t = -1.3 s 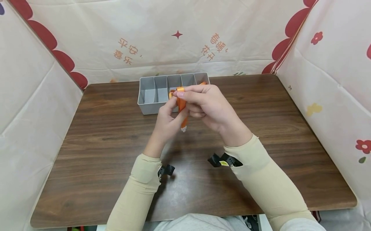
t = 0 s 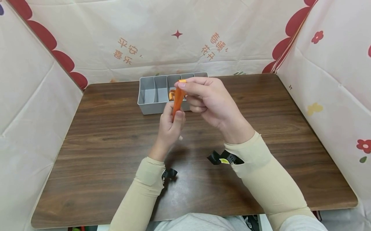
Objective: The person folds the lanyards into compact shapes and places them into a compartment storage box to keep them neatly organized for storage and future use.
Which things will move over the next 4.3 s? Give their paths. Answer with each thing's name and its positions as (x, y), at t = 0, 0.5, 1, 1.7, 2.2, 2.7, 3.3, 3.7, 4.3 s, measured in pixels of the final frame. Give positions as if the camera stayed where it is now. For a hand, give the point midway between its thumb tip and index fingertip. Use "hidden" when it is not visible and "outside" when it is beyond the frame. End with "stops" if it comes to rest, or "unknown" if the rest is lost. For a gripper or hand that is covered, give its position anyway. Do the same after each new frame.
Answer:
orange lanyard with white clip: (178, 103) (184, 100) (186, 100) (192, 103) (190, 99) (193, 102) (191, 104) (180, 112) (179, 112)
left hand: (189, 112) (194, 112) (192, 112) (203, 119) (199, 115) (202, 121) (200, 123) (193, 114) (185, 99)
right hand: (183, 88) (190, 81) (194, 77) (193, 80) (195, 78) (196, 77) (194, 81) (191, 99) (189, 114)

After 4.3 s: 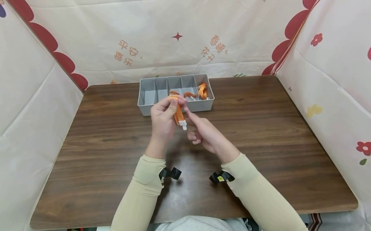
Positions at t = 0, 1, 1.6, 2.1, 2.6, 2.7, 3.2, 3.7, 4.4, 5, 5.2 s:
orange lanyard with white clip: (179, 114) (177, 114) (177, 116) (178, 116) (179, 116) (179, 116) (178, 116) (178, 115) (178, 111) (184, 107) (184, 109)
left hand: (185, 100) (183, 103) (183, 103) (184, 104) (186, 103) (187, 103) (186, 101) (185, 99) (184, 96) (195, 100) (194, 101)
right hand: (188, 115) (188, 123) (186, 126) (186, 127) (185, 130) (185, 131) (183, 128) (183, 125) (183, 125) (192, 123) (193, 125)

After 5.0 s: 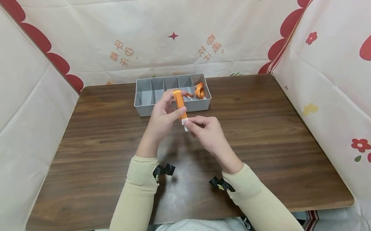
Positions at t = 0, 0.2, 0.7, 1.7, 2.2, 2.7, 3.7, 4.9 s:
orange lanyard with white clip: (181, 107) (181, 108) (181, 112) (189, 126) (191, 128) (191, 120) (194, 118) (186, 107)
left hand: (192, 100) (191, 101) (192, 108) (192, 128) (194, 129) (192, 126) (201, 129) (160, 102)
right hand: (189, 123) (190, 125) (189, 126) (198, 129) (198, 130) (197, 122) (200, 120) (190, 107)

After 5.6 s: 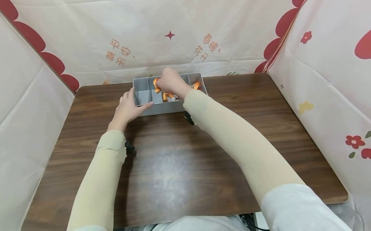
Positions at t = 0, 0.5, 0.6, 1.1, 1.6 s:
orange lanyard with white clip: (157, 85) (154, 91) (153, 93) hidden hidden
right hand: (167, 84) (157, 88) (156, 88) (152, 84) (157, 86)

